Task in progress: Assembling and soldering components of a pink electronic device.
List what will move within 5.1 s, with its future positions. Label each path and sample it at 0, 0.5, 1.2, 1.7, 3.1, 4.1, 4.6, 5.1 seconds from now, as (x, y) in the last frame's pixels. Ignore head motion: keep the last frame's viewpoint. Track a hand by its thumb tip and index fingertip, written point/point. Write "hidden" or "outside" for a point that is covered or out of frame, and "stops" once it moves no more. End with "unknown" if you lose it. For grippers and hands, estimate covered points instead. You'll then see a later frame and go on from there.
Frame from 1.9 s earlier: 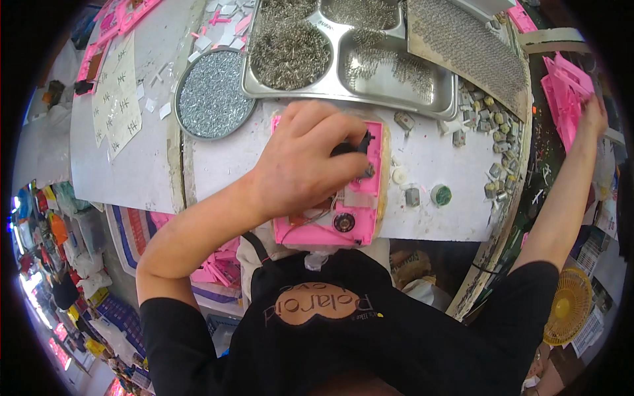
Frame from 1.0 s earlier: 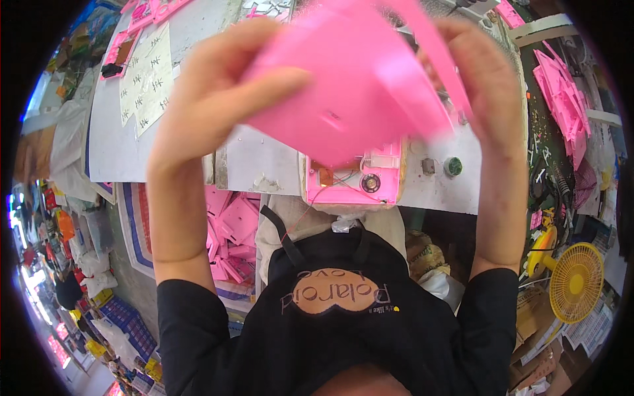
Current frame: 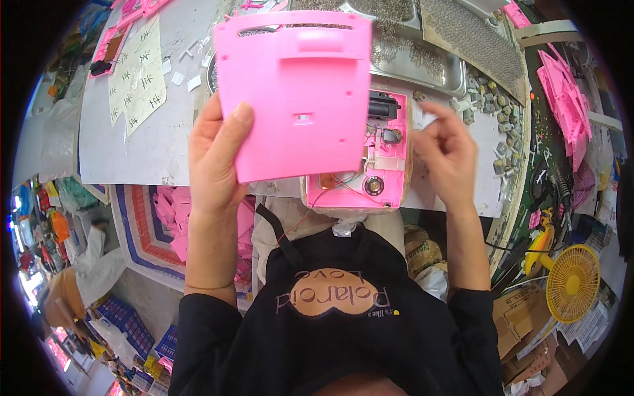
pink plastic back cover: (295, 97) (377, 144) (358, 145) stops
left hand: (241, 107)/(253, 81) (352, 149)/(335, 83) (329, 171)/(304, 123) (245, 87)/(237, 87) (323, 108)/(307, 112) (308, 99)/(289, 103) (254, 72)/(247, 73) (237, 71)/(229, 76)
right hand: (411, 133)/(416, 107) (406, 192)/(430, 147) (391, 178)/(387, 139) (351, 108)/(353, 96) (405, 94)/(405, 86) (403, 152)/(400, 138) (313, 63)/(310, 55) (262, 43)/(260, 32)

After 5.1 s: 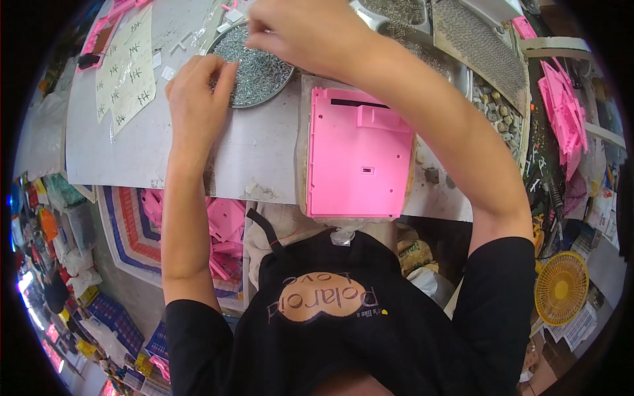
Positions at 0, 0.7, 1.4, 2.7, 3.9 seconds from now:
grey electric screwdriver: (525, 4) (525, 4) (525, 4) (557, 263) (519, 276)
left hand: (235, 67)/(226, 72) (310, 186)/(306, 179) (387, 228)/(395, 233) (369, 192)/(370, 182) (365, 182)/(348, 182)
right hand: (264, 39)/(263, 26) (388, 198)/(401, 187) (382, 239)/(399, 225) (553, 298)/(567, 248) (469, 287)/(480, 253)

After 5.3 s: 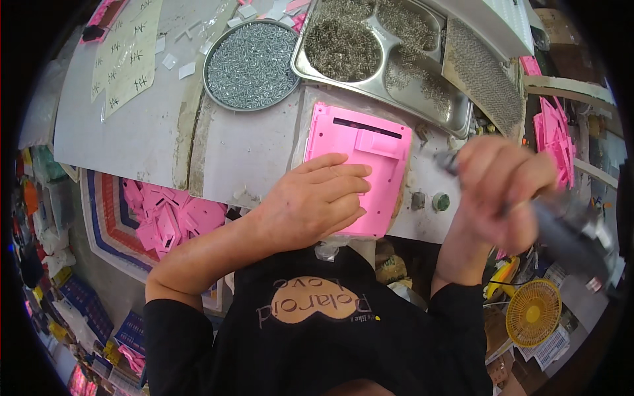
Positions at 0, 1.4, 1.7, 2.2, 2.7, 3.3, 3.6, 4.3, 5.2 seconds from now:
grey electric screwdriver: (550, 223) (464, 84) (439, 65) (444, 126) (460, 82) (437, 75) (481, 195) (448, 256) (411, 303)
left hand: (354, 211)/(350, 203) (256, 70)/(252, 64) (260, 61)/(253, 62) (287, 120)/(277, 114) (319, 153)/(318, 145) (326, 164)/(326, 159) (316, 156)/(318, 148) (293, 114)/(286, 99) (298, 199)/(297, 192)
right hand: (480, 195)/(491, 187) (390, 68)/(388, 48) (333, 51)/(353, 65) (319, 111)/(350, 113) (364, 68)/(372, 54) (340, 67)/(349, 67) (465, 220)/(444, 145) (410, 294)/(405, 199) (340, 308)/(346, 251)

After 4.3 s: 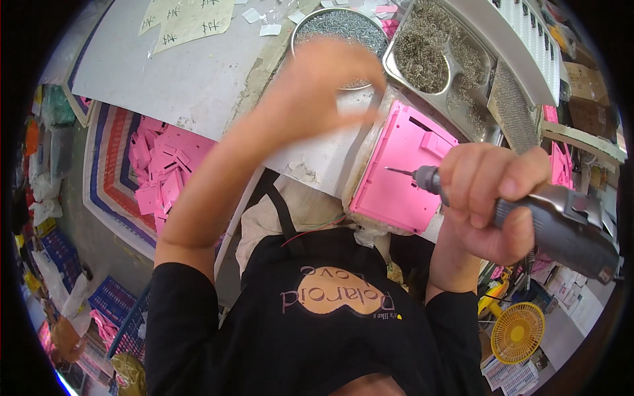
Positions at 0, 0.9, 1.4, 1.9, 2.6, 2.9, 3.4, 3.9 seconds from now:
pink plastic back cover: (406, 169) (406, 169) (406, 169) (406, 169) (406, 169) (406, 169) (408, 171) (131, 114)
pink device housing with circuit board: (404, 170) (404, 170) (404, 170) (404, 170) (404, 170) (404, 170) (410, 175) (131, 116)
grey electric screwdriver: (535, 218) (525, 238) (508, 270) (447, 312) (524, 233) (530, 215) (523, 270) (565, 254)
left hand: (373, 106)/(372, 91) (357, 185)/(363, 177) (357, 205)/(374, 194) (353, 198)/(378, 189) (397, 199)/(419, 189) (399, 197)/(420, 186) (414, 189)/(433, 164) (108, 149)/(98, 146)
right hand: (522, 238)/(510, 184) (480, 252)/(479, 212) (472, 301)/(466, 251) (365, 275)/(383, 257) (500, 203)/(504, 191) (505, 187)/(507, 178) (498, 254)/(497, 236) (564, 248)/(566, 230)

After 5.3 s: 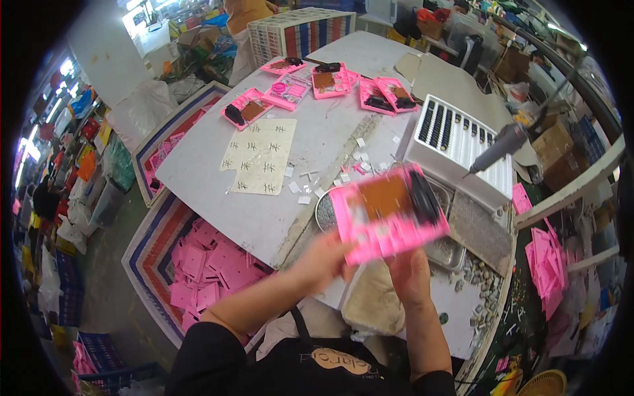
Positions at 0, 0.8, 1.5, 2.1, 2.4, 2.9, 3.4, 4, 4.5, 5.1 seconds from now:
pink device housing with circuit board: (388, 213) (387, 288) (387, 285) (387, 285) (386, 288) (385, 288) stops
small round black speaker: hidden hidden hidden hidden hidden hidden hidden (443, 144) (463, 298) (385, 312)
left hand: (355, 240)/(361, 237) (352, 323)/(359, 318) (384, 355)/(395, 344) (364, 340)/(373, 335) (328, 312)/(327, 310) (334, 327)/(340, 316) (336, 318)/(343, 312) stops
right hand: (417, 247)/(402, 228) (402, 284)/(415, 295) (380, 347)/(385, 333) (382, 329)/(384, 318) (363, 327)/(367, 316) (347, 323)/(358, 313) (486, 189)/(486, 188) (445, 140)/(448, 139) (469, 300)/(474, 293) (383, 321)/(388, 314)

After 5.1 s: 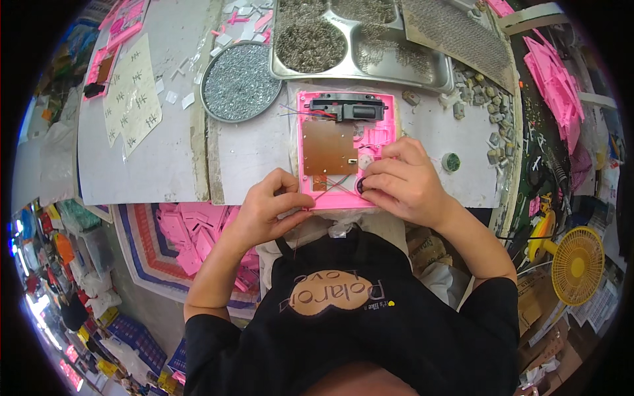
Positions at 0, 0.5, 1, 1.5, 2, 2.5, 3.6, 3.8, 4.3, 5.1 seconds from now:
white plastic latch piece: hidden (445, 104) (487, 151) (489, 176) (381, 216) (396, 217) (452, 178) (402, 173) (375, 162) (382, 163)
small metal spring: hidden hidden hidden (407, 58) (357, 212) (372, 216) hidden hidden hidden hidden
left hand: (306, 213)/(310, 201) (296, 222)/(305, 205) (408, 64)/(400, 61) (401, 64)/(401, 54) (342, 202)/(355, 203) (363, 209)/(370, 213) (377, 160)/(373, 153) (345, 151)/(347, 144) (350, 151)/(349, 144) (362, 163)/(370, 143)
right hand: (370, 194)/(371, 185) (445, 123)/(444, 112) (474, 151)/(481, 142) (467, 186)/(483, 167) (386, 230)/(384, 215) (400, 234)/(404, 220) (454, 190)/(440, 164) (406, 188)/(410, 168) (392, 171)/(388, 158) (456, 120)/(469, 117)

